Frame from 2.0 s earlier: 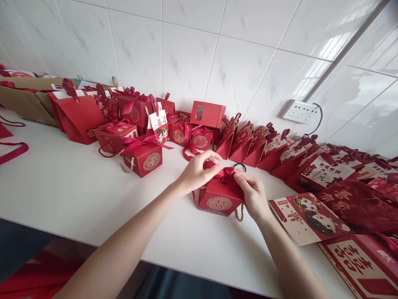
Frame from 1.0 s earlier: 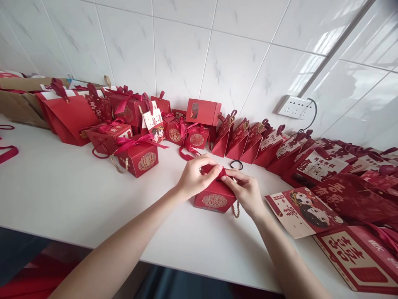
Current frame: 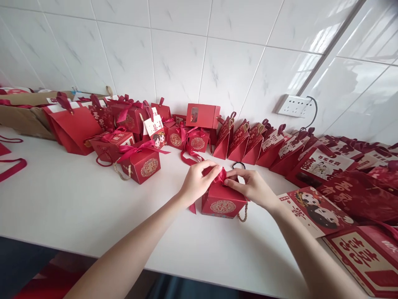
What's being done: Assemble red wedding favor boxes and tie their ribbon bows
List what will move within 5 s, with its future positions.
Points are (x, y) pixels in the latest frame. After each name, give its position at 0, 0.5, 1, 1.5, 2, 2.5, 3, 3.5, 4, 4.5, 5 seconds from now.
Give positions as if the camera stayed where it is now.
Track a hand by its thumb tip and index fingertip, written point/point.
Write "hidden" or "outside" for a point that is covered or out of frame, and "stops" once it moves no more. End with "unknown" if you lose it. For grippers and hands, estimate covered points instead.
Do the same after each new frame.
red favor box with gold emblem and ribbon bow: (222, 198) (221, 195) (222, 194) (238, 216) (234, 217) (228, 216) stops
left hand: (222, 166)/(220, 173) (218, 177)/(211, 176) (214, 178)/(204, 181) (241, 204)/(231, 214) (236, 182)/(229, 192) (219, 180)/(212, 184) (215, 189)/(216, 186) (226, 186)/(220, 187) (229, 183)/(220, 185) (223, 184)/(213, 191) (210, 192)/(202, 201)
right hand: (223, 179)/(221, 180) (224, 179)/(223, 182) (224, 178)/(223, 181) (226, 186)/(226, 190) (224, 192)/(222, 194) (225, 193)/(220, 193) (226, 190)/(223, 191) (228, 190)/(230, 189) (235, 188)/(233, 190) (230, 199)/(231, 200) (244, 206)/(244, 209)

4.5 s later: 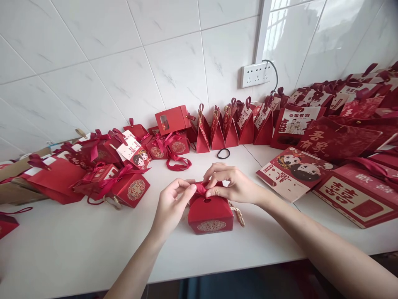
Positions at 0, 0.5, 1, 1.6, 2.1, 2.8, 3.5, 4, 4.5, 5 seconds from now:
red favor box with gold emblem and ribbon bow: (210, 212) (210, 210) (210, 213) (209, 180) (204, 184) (204, 185) (204, 187) (204, 188) stops
left hand: (195, 184)/(192, 193) (186, 196)/(184, 206) (194, 202)/(187, 217) (195, 171)/(194, 178) (190, 175)/(188, 183) (193, 178)/(187, 186) (191, 183)/(183, 187) (189, 185)/(181, 188) (191, 185)/(187, 168) (190, 182)/(194, 169)
right hand: (204, 195)/(207, 196) (220, 196)/(220, 199) (214, 194)/(240, 213) (210, 166)/(224, 173) (211, 173)/(221, 177) (209, 171)/(222, 183) (217, 175)/(230, 181) (221, 178)/(234, 180) (220, 156)/(219, 177) (214, 169)/(212, 165)

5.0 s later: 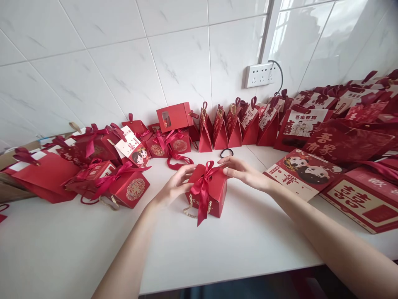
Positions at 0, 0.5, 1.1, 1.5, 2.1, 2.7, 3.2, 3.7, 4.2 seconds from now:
red favor box with gold emblem and ribbon bow: (208, 191) (207, 186) stops
left hand: (195, 182)/(199, 168) (182, 166)/(181, 172) (188, 181)/(186, 196) (207, 205)/(208, 222) (210, 204)/(211, 220) (186, 175)/(192, 186) (207, 172)/(206, 172) stops
right hand: (222, 169)/(218, 165) (219, 172)/(231, 180) (222, 188)/(235, 193) (215, 197)/(224, 204) (210, 210)/(217, 223) (204, 201)/(217, 212) (205, 202)/(216, 214) (206, 205)/(218, 216) (211, 181)/(223, 206)

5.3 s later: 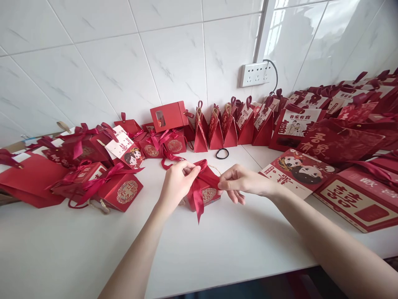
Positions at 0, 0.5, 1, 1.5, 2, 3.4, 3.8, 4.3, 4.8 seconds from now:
left hand: (199, 167)/(197, 173) (199, 168)/(196, 174) (183, 160)/(183, 162) (185, 170)/(178, 184) (184, 172)/(174, 186) (186, 171)/(181, 177) (192, 177)/(188, 165) (193, 182)/(187, 163) (198, 178)/(190, 164)
right hand: (217, 189)/(222, 197) (227, 201)/(230, 208) (214, 163)/(210, 154) (205, 162)/(203, 166) (207, 166)/(210, 163) (219, 158)/(228, 172) (212, 183)/(222, 184) (214, 190)/(214, 176) (212, 179)/(212, 158)

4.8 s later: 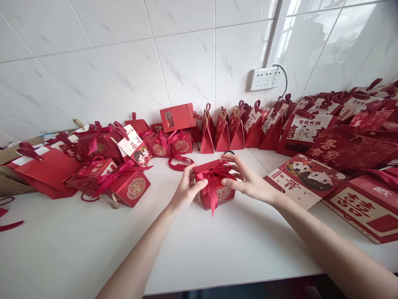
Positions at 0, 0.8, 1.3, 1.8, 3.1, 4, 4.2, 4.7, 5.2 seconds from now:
red favor box with gold emblem and ribbon bow: (214, 185) (214, 185) (214, 187) (213, 188) (214, 188) (224, 198) stops
left hand: (206, 178)/(198, 164) (198, 175)/(204, 176) (194, 179)/(208, 175) (194, 180)/(212, 177) (196, 179)/(211, 176) (204, 185)/(223, 187) (205, 186)/(223, 188) (194, 173)/(192, 193) (208, 184)/(200, 204)
right hand: (221, 180)/(220, 160) (228, 174)/(226, 177) (228, 171)/(223, 173) (237, 175)/(229, 179) (235, 213)/(246, 225) (237, 178)/(242, 185) (230, 166)/(241, 187) (228, 176)/(243, 186) (231, 177)/(242, 185)

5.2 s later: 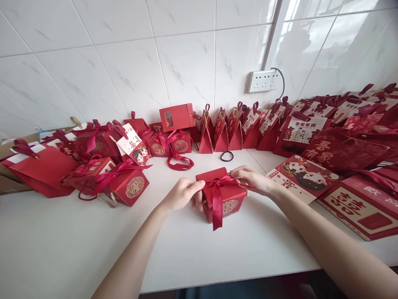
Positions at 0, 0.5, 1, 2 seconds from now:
red favor box with gold emblem and ribbon bow: (221, 196) (222, 197) (218, 193) (216, 174)
left hand: (207, 183)/(199, 203) (206, 186)/(200, 207) (203, 179)/(196, 195) (207, 187)/(200, 199)
right hand: (230, 177)/(241, 185) (232, 175)/(242, 184) (230, 202)/(218, 159) (222, 192)/(223, 150)

